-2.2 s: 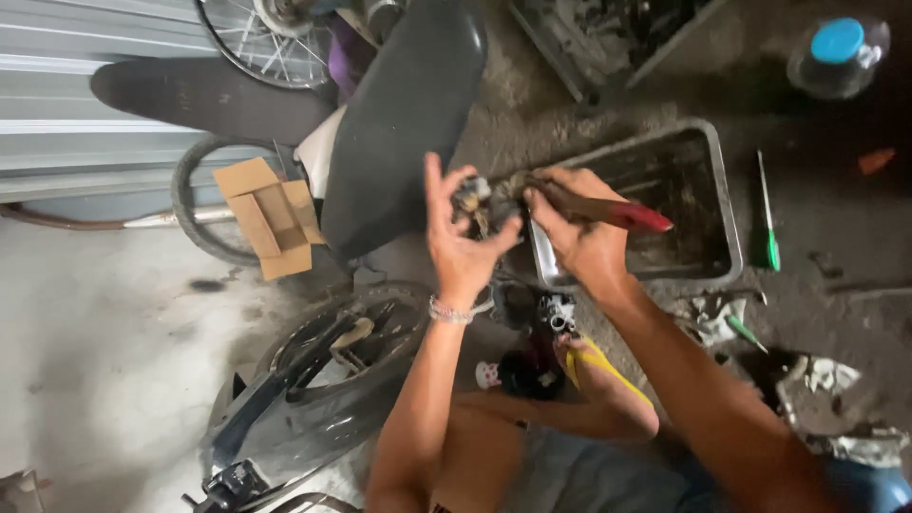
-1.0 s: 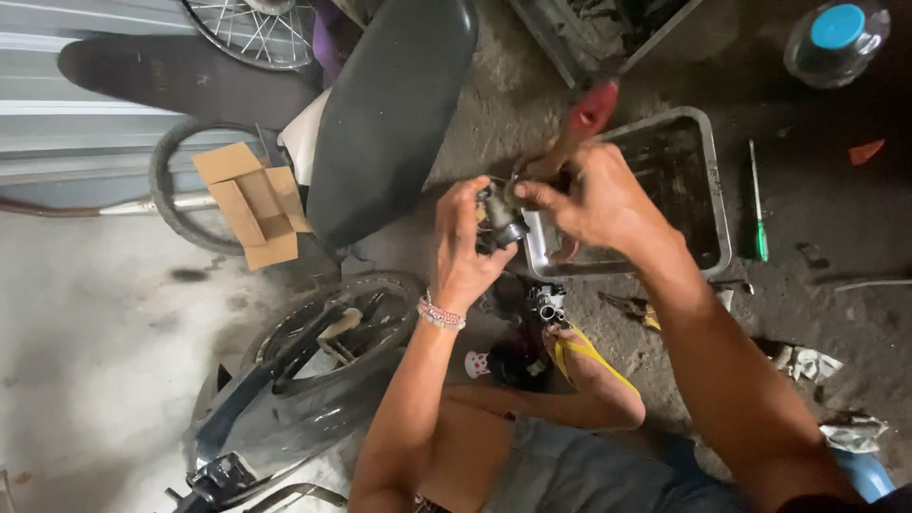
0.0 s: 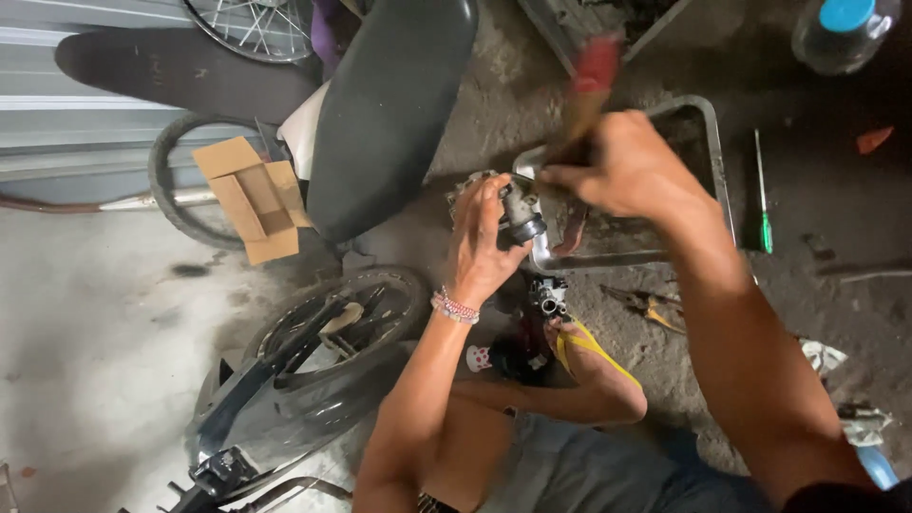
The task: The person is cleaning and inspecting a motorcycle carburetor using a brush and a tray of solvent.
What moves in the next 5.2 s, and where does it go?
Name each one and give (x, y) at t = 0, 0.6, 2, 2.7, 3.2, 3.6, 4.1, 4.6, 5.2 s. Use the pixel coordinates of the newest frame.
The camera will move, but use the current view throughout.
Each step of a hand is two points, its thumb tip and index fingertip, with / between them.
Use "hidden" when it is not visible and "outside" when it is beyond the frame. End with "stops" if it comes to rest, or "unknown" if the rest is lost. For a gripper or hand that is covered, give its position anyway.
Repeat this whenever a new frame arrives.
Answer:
wooden brush with red-tipped handle: (576, 117) (591, 169) (608, 127) (537, 153) (553, 143) (588, 145) (554, 160) (551, 165) (549, 166)
left hand: (525, 227)/(488, 184) (529, 218)/(490, 176) (529, 224)/(473, 188) (512, 228)/(485, 180) (510, 231)/(504, 187) (521, 225)/(493, 193) (524, 237)/(496, 192) (543, 242)/(502, 194) (539, 243)/(503, 199)
right hand: (541, 184)/(548, 171) (532, 173)/(548, 164) (556, 139)/(574, 136) (508, 171)/(537, 172) (519, 181)/(529, 176) (536, 173)/(552, 154) (523, 190)/(543, 183) (533, 197)/(529, 183) (527, 202)/(526, 191)

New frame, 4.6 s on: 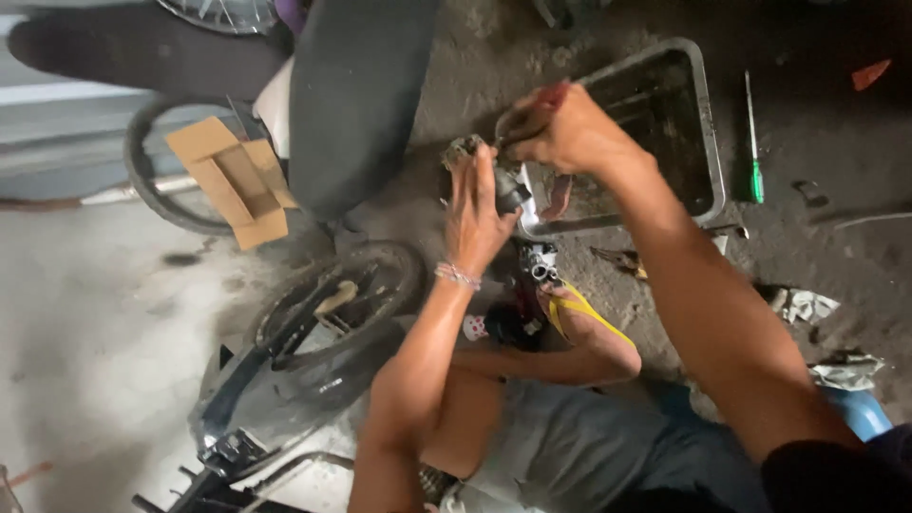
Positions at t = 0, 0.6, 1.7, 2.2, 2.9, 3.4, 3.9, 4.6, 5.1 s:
metal carburetor: (504, 185) (494, 186) (498, 183) (512, 185) (480, 155) (463, 144) (479, 153) (493, 164) (472, 144)
wooden brush with red-tipped handle: (527, 117) (525, 118) (591, 105) (563, 120) (556, 124) (586, 129) (566, 141) (559, 196) (648, 108)
left hand: (525, 202)/(475, 154) (524, 204)/(479, 159) (504, 201)/(482, 145) (525, 201)/(508, 176) (502, 184)/(442, 135) (472, 169)/(452, 139) (492, 185)/(463, 147) (496, 185)/(484, 157) (467, 172)/(464, 147)
right hand: (511, 154)/(506, 140) (504, 160)/(503, 149) (537, 146)/(563, 144) (528, 184)/(542, 174) (504, 168)/(517, 172) (511, 159)/(523, 144) (505, 163)/(528, 143) (514, 187)/(537, 172) (587, 108)/(624, 95)

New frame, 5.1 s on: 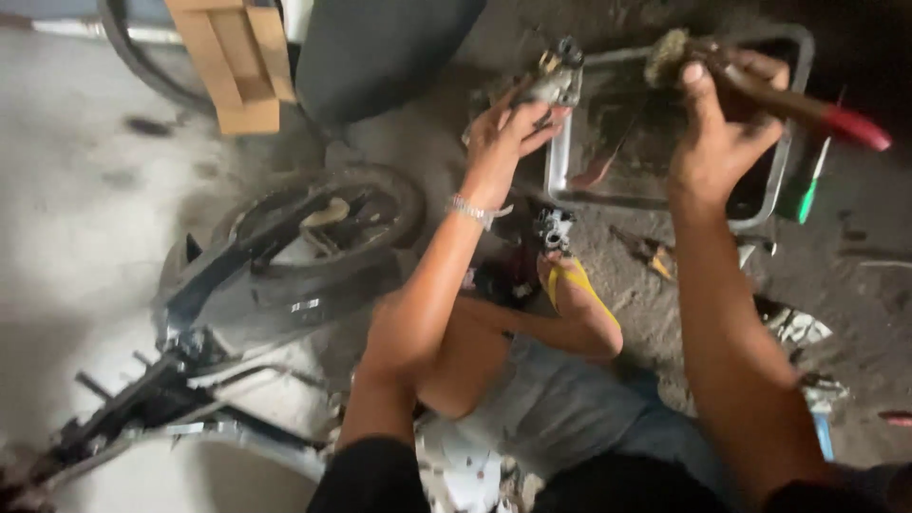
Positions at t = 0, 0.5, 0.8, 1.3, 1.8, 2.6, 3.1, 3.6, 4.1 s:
metal carburetor: (551, 81) (518, 92) (524, 136) (537, 132) (541, 123) (526, 142) (526, 155) (521, 160) (527, 143)
wooden brush with red-tipped handle: (762, 94) (648, 129) (617, 152) (622, 145) (624, 153) (586, 147) (572, 132) (557, 144) (576, 117)
left hand: (540, 111)/(537, 83) (521, 129)/(504, 90) (539, 158)/(500, 134) (547, 157)/(526, 134) (556, 155)/(516, 119) (531, 160)/(518, 130) (532, 168)/(521, 138) (526, 168)/(525, 138) (529, 163)/(518, 133)
right hand: (695, 77)/(742, 73) (604, 106)/(621, 94) (590, 125)/(591, 130) (594, 116)/(600, 125) (594, 130)/(602, 138) (558, 138)/(568, 132) (550, 133)/(553, 132) (543, 141)/(548, 136) (551, 133)/(545, 110)

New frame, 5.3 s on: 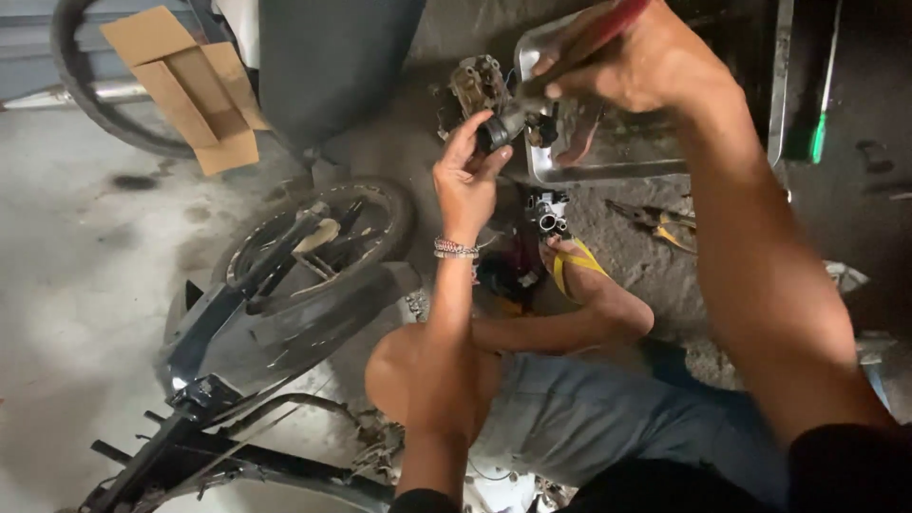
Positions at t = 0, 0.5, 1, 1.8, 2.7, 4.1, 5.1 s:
metal carburetor: (516, 124) (528, 124) (488, 114) (476, 113) (483, 110) stops
wooden brush with red-tipped handle: (573, 54) (625, 31) (653, 17) (602, 25) (554, 71) (577, 75) (642, 43)
left hand: (511, 149)/(493, 115) (517, 150)/(500, 115) (473, 138)/(466, 113) (457, 133)/(457, 113) (471, 135)/(455, 111) (475, 138)/(451, 107) (461, 133)/(442, 105)
right hand: (545, 95)/(538, 73) (595, 69)/(602, 49) (568, 73)/(582, 49) (527, 78)/(532, 65) (511, 79)/(511, 59) (519, 90)/(523, 67) (556, 72)/(570, 52)

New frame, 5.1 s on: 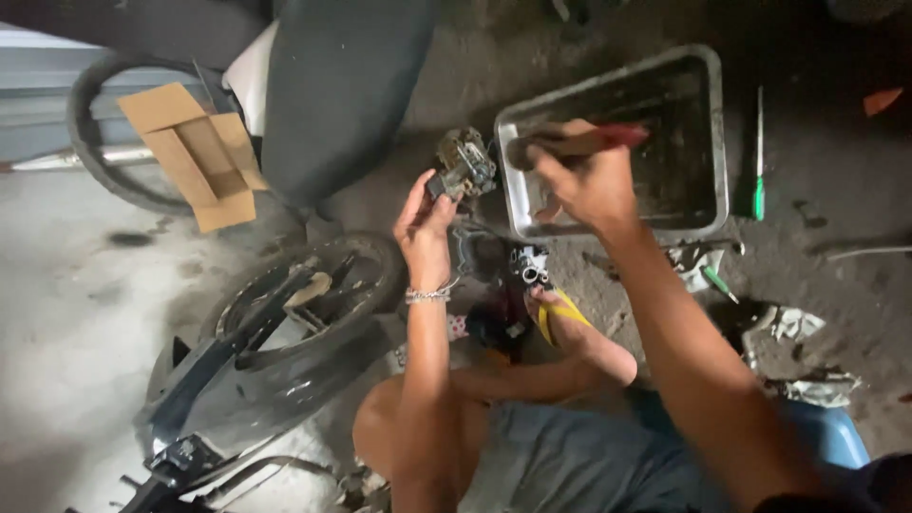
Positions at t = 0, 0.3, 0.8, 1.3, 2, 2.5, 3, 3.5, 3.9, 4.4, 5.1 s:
metal carburetor: (462, 175) (464, 178) (464, 176) (471, 177) (485, 181) (473, 175) (481, 175) (498, 191) (519, 215) (535, 247) (585, 191)
wooden brush with red-tipped handle: (576, 144) (602, 140) (577, 159) (557, 152) (535, 155) (525, 195) (568, 216) (576, 304) (546, 328) stops
red air blow gun with metal nozzle: (874, 251) (874, 251) (874, 251) (874, 251) (874, 251) (874, 251) (874, 251) (874, 251) (874, 251) (849, 303) (658, 223)
left hand: (447, 198)/(430, 175) (450, 196)/(438, 172) (441, 189)/(439, 179) (454, 191)/(446, 187) (469, 191)/(457, 188) (466, 187)/(455, 194) (475, 190)/(455, 190) (498, 195)/(472, 185) (507, 211)/(502, 206) (535, 244)/(524, 246) (562, 186)/(570, 179)
right hand: (525, 150)/(536, 134) (543, 152)/(556, 135) (511, 156)/(525, 147) (513, 160)/(525, 159) (510, 158)/(527, 153) (519, 186)/(526, 169) (575, 253)/(585, 242) (595, 304)/(610, 305) outside (873, 335)/(865, 319) (643, 261)/(659, 229)

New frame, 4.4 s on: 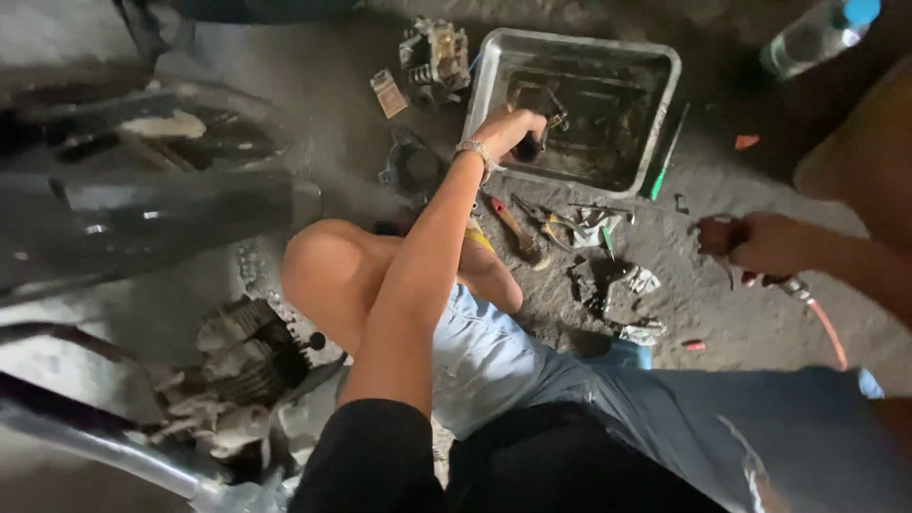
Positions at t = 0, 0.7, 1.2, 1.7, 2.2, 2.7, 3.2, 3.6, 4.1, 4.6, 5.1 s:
metal carburetor: (533, 138) (549, 130) (553, 108) (548, 92) (531, 96) (519, 99) (527, 105) (531, 105) (526, 103) (531, 108) (533, 115)
red air blow gun with metal nozzle: (724, 238) (669, 127) (590, 154) (585, 160) (578, 158) (582, 156) (585, 152) (586, 151) (581, 157) (594, 144) (590, 150)
left hand: (537, 134)/(521, 135) (533, 118)/(540, 115) (535, 88)/(547, 89) (536, 83)/(548, 75) (520, 86)/(531, 70) (512, 89)/(522, 88) (520, 96)/(531, 93) (526, 98)/(545, 83) (521, 96)/(537, 88) (522, 92)/(536, 97) (503, 102)/(538, 103)
right hand: (731, 259)/(716, 259) (650, 154)/(653, 143) (592, 178)/(614, 159) (590, 179)/(606, 166) (589, 174)/(599, 169) (592, 175)/(601, 166) (598, 161)/(601, 162) (603, 164)/(607, 165) (596, 171)/(602, 171) (607, 159)/(616, 153) (602, 169)/(610, 162)

